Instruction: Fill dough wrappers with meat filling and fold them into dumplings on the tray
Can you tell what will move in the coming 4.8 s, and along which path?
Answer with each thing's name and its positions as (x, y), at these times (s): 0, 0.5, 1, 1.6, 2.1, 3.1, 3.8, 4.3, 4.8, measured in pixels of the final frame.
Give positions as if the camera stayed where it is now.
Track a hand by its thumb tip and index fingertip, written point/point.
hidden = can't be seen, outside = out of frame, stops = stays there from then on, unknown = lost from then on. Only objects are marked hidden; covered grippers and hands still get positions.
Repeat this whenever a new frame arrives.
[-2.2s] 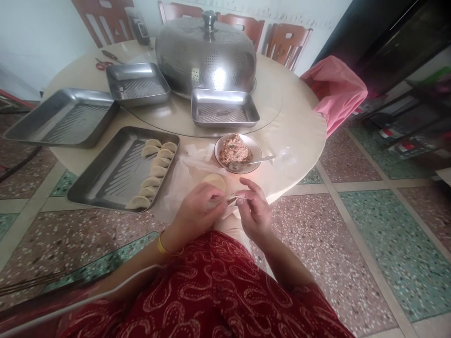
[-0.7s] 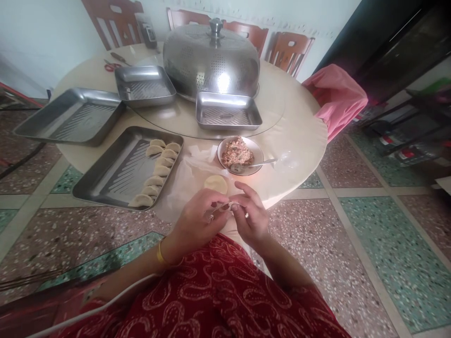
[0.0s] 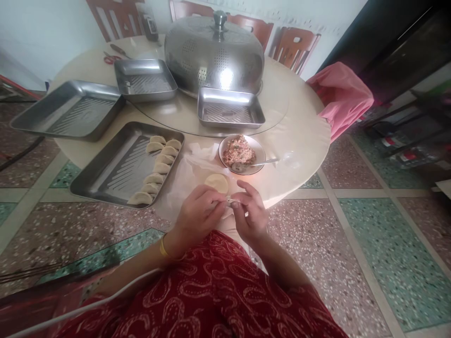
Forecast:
left hand: (223, 202)/(224, 204) (224, 202)/(226, 203) (220, 204)/(219, 203) (220, 204)/(219, 207) (221, 202)/(221, 202) (228, 200)/(231, 198) (228, 190)/(230, 189) (231, 193)/(231, 191) (229, 194)/(231, 192)
right hand: (235, 203)/(229, 198) (234, 205)/(227, 200) (235, 202)/(229, 199) (236, 200)/(231, 196) (234, 202)/(225, 198) (238, 199)/(230, 181) (244, 202)/(238, 198) (241, 209)/(235, 192) (242, 206)/(239, 193)

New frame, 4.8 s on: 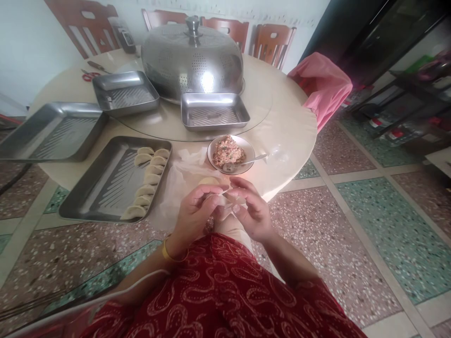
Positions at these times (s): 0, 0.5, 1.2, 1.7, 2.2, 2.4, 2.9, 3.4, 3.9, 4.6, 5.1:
pale crescent dumpling: (221, 200) (219, 201) (219, 202) (221, 203) (220, 204) (220, 204) (221, 203) (223, 203) (225, 205) (228, 203) (230, 204)
left hand: (218, 197)/(221, 194) (224, 205)/(225, 191) (223, 204)/(225, 190) (225, 207)/(226, 193) (223, 206)/(224, 194) (224, 208)/(226, 195) (220, 202)/(222, 195) (223, 203)/(226, 197) (229, 207)/(228, 208) (223, 202)/(225, 201) (230, 204)/(231, 200)
right hand: (232, 207)/(227, 194) (230, 208)/(227, 196) (229, 209)/(226, 205) (232, 210)/(227, 203) (235, 210)/(230, 199) (232, 210)/(227, 202) (239, 206)/(234, 197) (237, 198)/(233, 196) (237, 202)/(231, 200) (244, 200)/(238, 196) (241, 197)/(237, 200)

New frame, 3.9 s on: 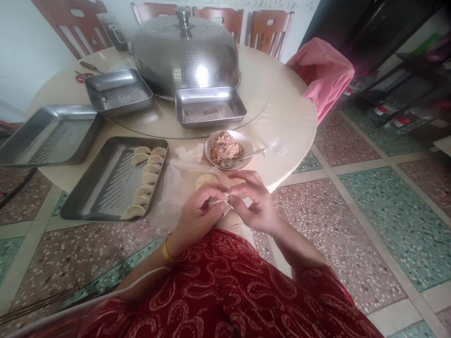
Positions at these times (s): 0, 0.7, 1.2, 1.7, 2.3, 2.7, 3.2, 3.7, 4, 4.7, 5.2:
pale crescent dumpling: (221, 201) (224, 199) (227, 200) (225, 199) (227, 199) (228, 196) (241, 213) (254, 215) (256, 214) (261, 212) (261, 212)
left hand: (225, 203)/(225, 204) (219, 198)/(221, 197) (227, 200)/(229, 196) (227, 198)/(228, 197) (229, 196)/(229, 195) (229, 193)/(227, 192) (242, 212)/(246, 212) (252, 217)/(257, 213) (255, 217)/(257, 214) (258, 211)/(260, 212) (264, 212)/(263, 213)
right hand: (234, 198)/(227, 196) (241, 196)/(234, 192) (238, 192)/(234, 196) (236, 195)/(230, 196) (237, 197)/(231, 196) (236, 199)/(233, 188) (260, 178)/(229, 175) (261, 180)/(237, 178) (264, 180)/(239, 179) (274, 181)/(248, 181) (270, 183)/(254, 182)

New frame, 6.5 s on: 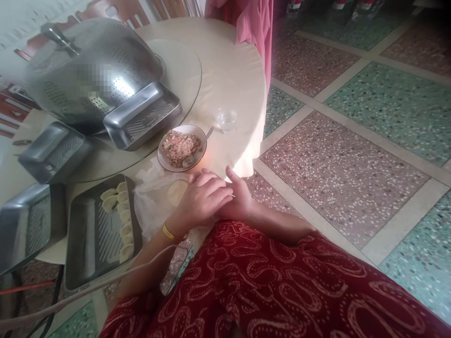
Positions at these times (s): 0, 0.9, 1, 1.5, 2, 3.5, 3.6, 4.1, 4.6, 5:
pale crescent dumpling: (230, 197) hidden hidden hidden hidden (224, 192) (222, 192) (218, 192) (216, 193) (218, 196)
left hand: (230, 195)/(230, 193) (221, 194)/(223, 192) (222, 194)/(224, 194) (226, 195)/(227, 196) (219, 194)/(222, 193) (213, 193)/(214, 195) (211, 193)/(212, 195) (207, 195)/(207, 197) (208, 199)/(208, 202) (212, 196)/(213, 192)
right hand: (226, 165)/(207, 172) (227, 165)/(206, 169) (227, 165)/(206, 169) (227, 167)/(207, 171) (228, 166)/(206, 170) (236, 162)/(212, 158) (236, 162)/(212, 158) (235, 162)/(213, 158) (233, 162)/(212, 158) (228, 167)/(207, 164)

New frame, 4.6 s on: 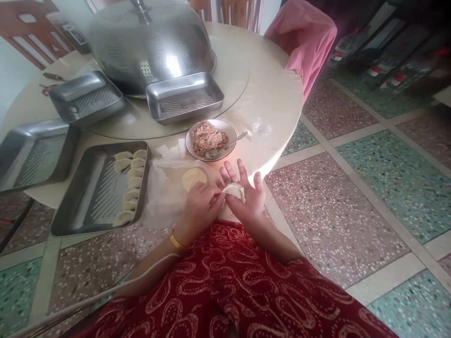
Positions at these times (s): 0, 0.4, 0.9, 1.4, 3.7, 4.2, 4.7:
pale crescent dumpling: (233, 192) (235, 195) (236, 197) (238, 198) hidden (224, 203) (221, 204)
left hand: (224, 194)/(221, 198) (231, 192)/(232, 190) (231, 195)/(235, 189) (237, 198)/(238, 197) unknown
right hand: (258, 169)/(239, 158) (252, 172)/(233, 162) (250, 172)/(230, 164) (249, 173)/(230, 166) (231, 176)/(215, 174) stops

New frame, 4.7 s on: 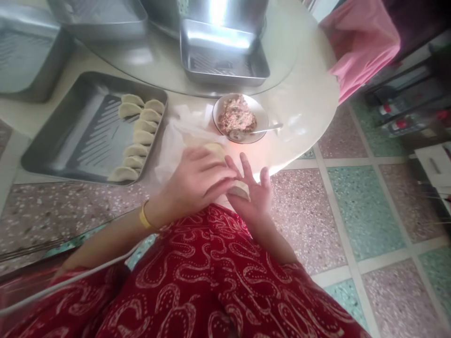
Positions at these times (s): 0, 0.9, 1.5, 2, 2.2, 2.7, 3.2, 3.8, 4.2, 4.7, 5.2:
pale crescent dumpling: (238, 190) (226, 184) (214, 184) (196, 182) (159, 171) (117, 119) (124, 122) (127, 116) (125, 123) stops
left hand: (237, 181)/(236, 177) (214, 186)/(210, 190) (207, 185)/(210, 177) (194, 190)/(203, 180) (157, 172)/(164, 162) (121, 119)/(127, 120) (125, 124)/(130, 124) (129, 123)/(134, 123) (118, 125)/(119, 119) (119, 123)/(121, 121) (121, 127)/(121, 122)
right hand: (259, 164)/(236, 155) (253, 159)/(231, 147) (233, 157)/(212, 147) (216, 156)/(195, 148) (213, 150)/(186, 142) (234, 146)/(213, 138) (243, 144)/(221, 137) (245, 145)/(222, 137) (251, 147)/(229, 140) (256, 146)/(235, 139) (258, 148)/(236, 141)

